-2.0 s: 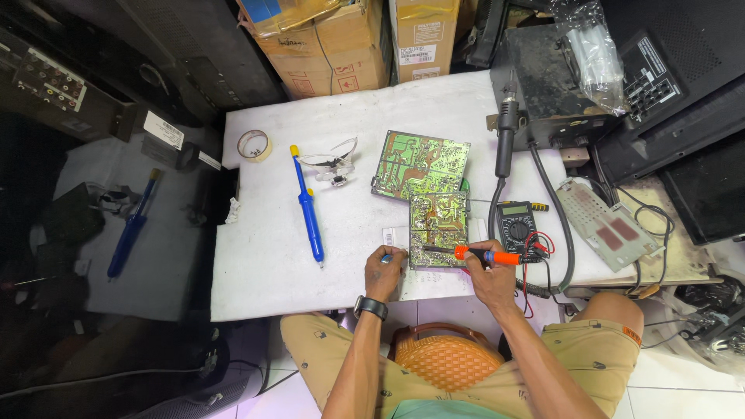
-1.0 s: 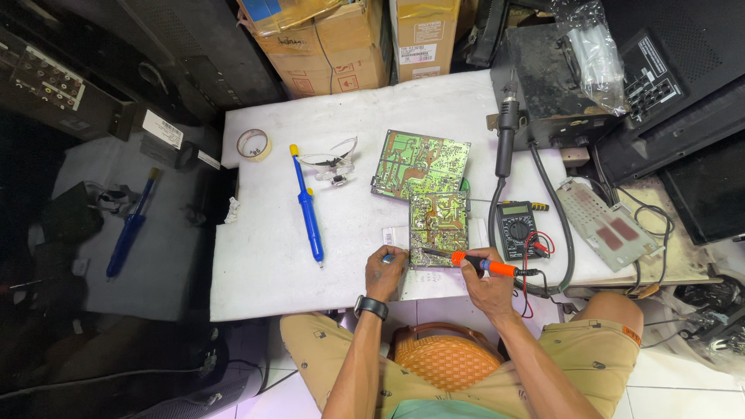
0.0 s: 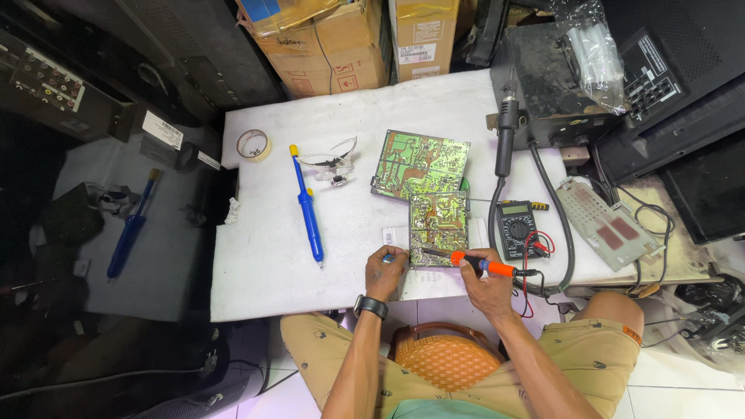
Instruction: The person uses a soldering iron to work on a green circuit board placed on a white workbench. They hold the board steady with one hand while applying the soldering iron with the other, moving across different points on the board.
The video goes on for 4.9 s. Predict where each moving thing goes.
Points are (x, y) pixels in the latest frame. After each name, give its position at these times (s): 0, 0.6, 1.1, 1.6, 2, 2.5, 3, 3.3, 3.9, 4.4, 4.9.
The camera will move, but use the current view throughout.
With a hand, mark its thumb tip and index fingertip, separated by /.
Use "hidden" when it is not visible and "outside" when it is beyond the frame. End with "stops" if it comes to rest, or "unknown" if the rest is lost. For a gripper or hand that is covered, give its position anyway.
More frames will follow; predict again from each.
orange soldering iron: (468, 261) (468, 261) (468, 260) (470, 260) (471, 260) (470, 257) (471, 246) (471, 247) (471, 249) stops

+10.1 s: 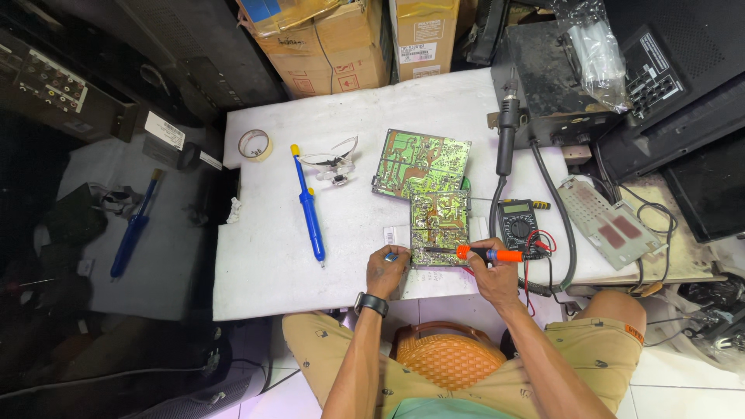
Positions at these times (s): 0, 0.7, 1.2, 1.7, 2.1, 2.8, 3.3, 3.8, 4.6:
orange soldering iron: (474, 253) (475, 253) (474, 253) (474, 257) (474, 256) (475, 257) (474, 260) (472, 265) (472, 269)
right hand: (470, 252)/(472, 245) (469, 253)/(473, 247) (469, 252)/(473, 246) (469, 254)/(473, 248) (470, 255)/(473, 248) (471, 255)/(474, 249) (470, 258)/(474, 252) (469, 263)/(472, 257) (470, 269)/(474, 262)

